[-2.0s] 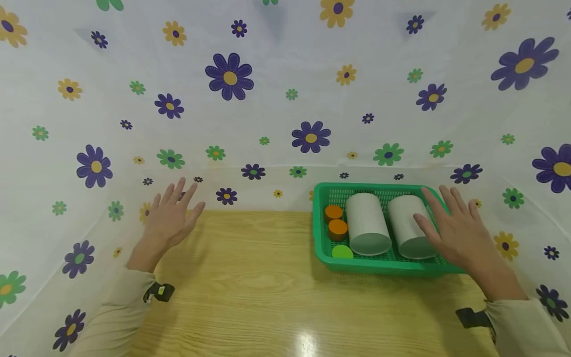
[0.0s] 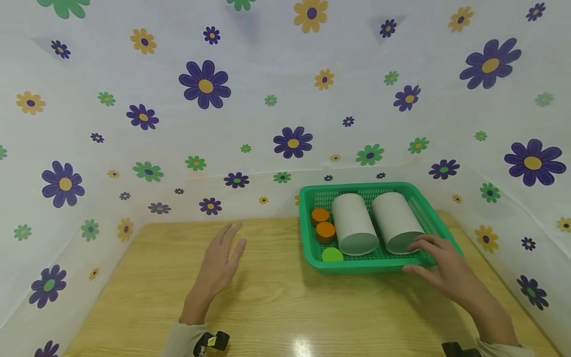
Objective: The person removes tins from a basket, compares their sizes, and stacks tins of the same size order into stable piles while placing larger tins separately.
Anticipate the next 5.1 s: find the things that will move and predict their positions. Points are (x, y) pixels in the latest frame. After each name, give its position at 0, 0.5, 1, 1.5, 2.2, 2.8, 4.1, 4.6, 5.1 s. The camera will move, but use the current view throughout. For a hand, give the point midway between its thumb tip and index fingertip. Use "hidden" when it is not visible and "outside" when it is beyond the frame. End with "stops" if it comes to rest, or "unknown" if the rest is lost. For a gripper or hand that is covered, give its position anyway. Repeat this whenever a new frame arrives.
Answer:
small green tin: (332, 255) (332, 255) (332, 255) (332, 255) (332, 255) (332, 255) (337, 253) (336, 248) (335, 244)
left hand: (245, 230) (249, 233) (262, 234) (283, 225) (321, 226) (337, 245) (340, 252) (339, 249) (339, 244)

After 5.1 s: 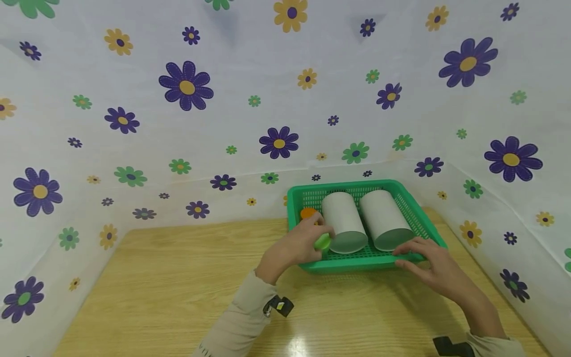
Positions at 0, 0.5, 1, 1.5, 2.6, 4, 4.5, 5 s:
small green tin: (323, 243) (321, 237) (314, 233) (299, 232) (263, 230) (249, 234) stops
left hand: (327, 243) (327, 237) (322, 231) (306, 228) (270, 225) (254, 231) (256, 233) (257, 235)

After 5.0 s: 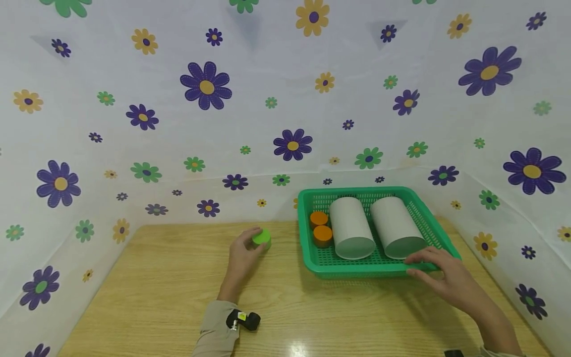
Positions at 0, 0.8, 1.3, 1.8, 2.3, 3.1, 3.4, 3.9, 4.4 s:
left hand: (266, 235) (265, 233) (262, 228) (264, 222) (273, 221) (304, 227) (315, 229) (330, 229) (332, 233)

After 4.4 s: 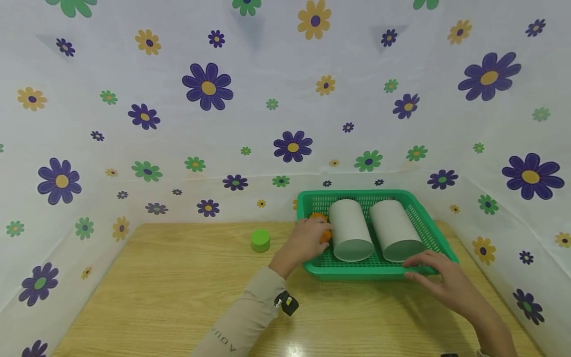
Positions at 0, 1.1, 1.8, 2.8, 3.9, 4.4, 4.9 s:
small orange tin: (326, 235) (329, 237) hidden (332, 232) (313, 236) (296, 234) (285, 231)
left hand: (331, 234) (330, 236) (331, 239) (337, 231) (319, 235) (304, 232) (293, 229)

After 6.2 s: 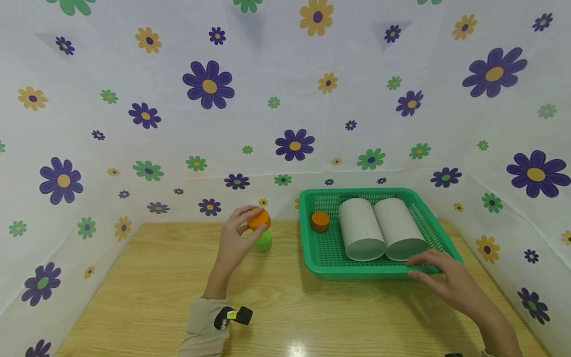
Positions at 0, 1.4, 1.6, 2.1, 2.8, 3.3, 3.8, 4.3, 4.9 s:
small orange tin: (259, 220) (263, 231) stops
left hand: (266, 218) (266, 228) (267, 229) (266, 229) (265, 227) (266, 226) (267, 222) (284, 219) (299, 218)

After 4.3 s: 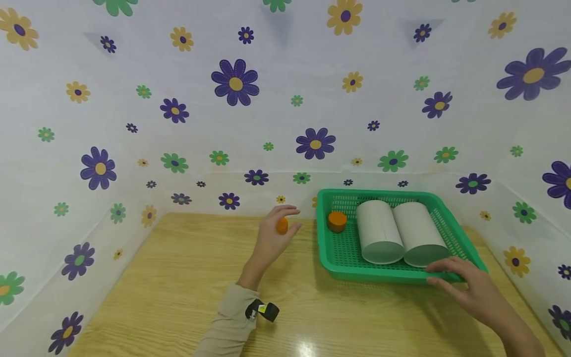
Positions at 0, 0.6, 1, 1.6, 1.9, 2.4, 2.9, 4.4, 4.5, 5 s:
small orange tin: (337, 221) (337, 221) (337, 221) (337, 221) (337, 221) (343, 221) hidden (352, 228) stops
left hand: (301, 217) (316, 217) (331, 216) (344, 216) (347, 216) (350, 221) (347, 222) (355, 226) stops

